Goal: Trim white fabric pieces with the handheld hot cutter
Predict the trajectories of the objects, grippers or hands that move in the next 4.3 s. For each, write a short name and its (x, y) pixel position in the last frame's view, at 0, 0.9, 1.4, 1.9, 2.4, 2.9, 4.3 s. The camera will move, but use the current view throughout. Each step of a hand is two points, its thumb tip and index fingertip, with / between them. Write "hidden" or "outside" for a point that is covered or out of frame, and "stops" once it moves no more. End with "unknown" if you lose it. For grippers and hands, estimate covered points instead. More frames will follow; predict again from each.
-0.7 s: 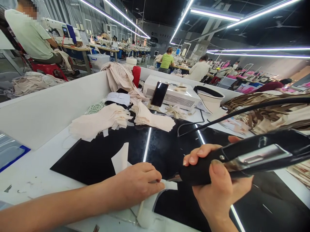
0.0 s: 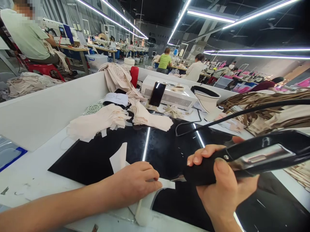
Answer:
black handheld hot cutter: (247, 159) (255, 174) (264, 184) (273, 200) (270, 204) (258, 177) (233, 166)
white fabric piece: (141, 192) (140, 192) (141, 193) (138, 195) (135, 185) (134, 180) (135, 185)
left hand: (152, 181)/(161, 187) (151, 181)/(160, 187) (140, 182)/(153, 183) (138, 183)/(149, 185) (155, 207)/(158, 186) (157, 216)/(160, 187) (146, 185)/(152, 189)
right hand: (214, 154)/(236, 137) (223, 165)/(243, 145) (219, 172)/(248, 153) (216, 182)/(256, 168) (217, 186)/(255, 170) (214, 167)/(246, 151) (193, 161)/(216, 143)

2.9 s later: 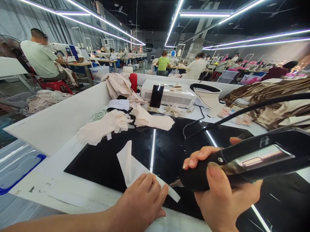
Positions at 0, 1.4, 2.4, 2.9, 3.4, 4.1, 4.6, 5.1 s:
black handheld hot cutter: (245, 161) (222, 154) (219, 157) (217, 163) (209, 160) (205, 150) (214, 155) (248, 181)
white fabric piece: (140, 179) (141, 183) (141, 178) (141, 180) (140, 178) (141, 177) (141, 176) (139, 173)
left hand: (165, 214)/(165, 184) (151, 183)/(157, 186) (153, 192)/(158, 186) (167, 214)/(160, 189) (164, 219)/(160, 190) (164, 221)/(160, 193) (143, 191)/(153, 191) (156, 174)/(154, 168)
right hand: (205, 156)/(234, 139) (187, 153)/(207, 135) (185, 156)/(210, 138) (186, 159)/(209, 141) (184, 157)/(208, 137) (176, 149)/(198, 133) (188, 150)/(212, 133) (221, 172)/(242, 148)

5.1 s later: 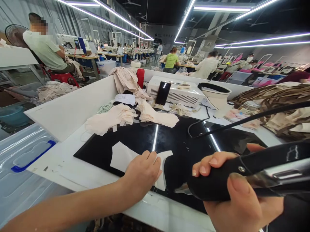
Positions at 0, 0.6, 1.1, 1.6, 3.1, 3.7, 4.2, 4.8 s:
black handheld hot cutter: (252, 175) (241, 167) (239, 167) (240, 165) (228, 161) (228, 160) (226, 152) (220, 155)
white fabric piece: (141, 165) (140, 164) (141, 166) (139, 167) (138, 168) (138, 169) (138, 170) (143, 175)
left hand: (157, 167)/(156, 162) (157, 167)/(155, 159) (147, 161)/(146, 163) (162, 188)/(162, 189) (158, 187)/(162, 186) (158, 190)/(164, 189) (158, 193)/(163, 190) (155, 195)/(156, 180)
right hand: (225, 165)/(248, 145) (205, 162)/(229, 144) (203, 162)/(228, 143) (203, 163)/(226, 144) (203, 154)/(229, 137) (199, 152)/(225, 136) (193, 148)/(220, 134) (196, 150)/(219, 134)

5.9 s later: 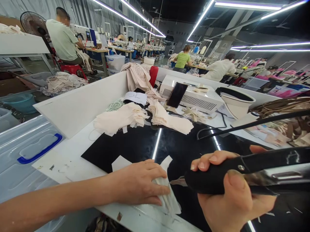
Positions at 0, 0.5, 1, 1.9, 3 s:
black handheld hot cutter: (252, 174) (254, 174) (256, 172) (246, 167) (242, 146)
left hand: (164, 207)/(168, 193) (167, 182)/(168, 179) (162, 174)/(166, 177) (159, 178)/(164, 180) (159, 178)/(164, 179)
right hand: (225, 162)/(253, 146) (223, 163)/(254, 147) (223, 163)/(251, 146) (218, 156)/(250, 143) (206, 141)/(236, 130)

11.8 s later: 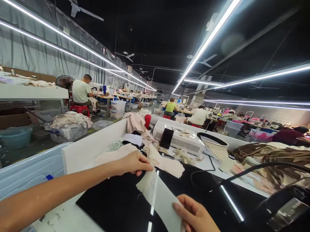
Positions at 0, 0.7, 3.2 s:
white fabric piece: (161, 198) (163, 162) (166, 163)
left hand: (157, 169)/(152, 172) (151, 159)/(153, 161) (160, 222)/(156, 224)
right hand: (173, 192)/(177, 204) (174, 167)/(174, 170) unknown

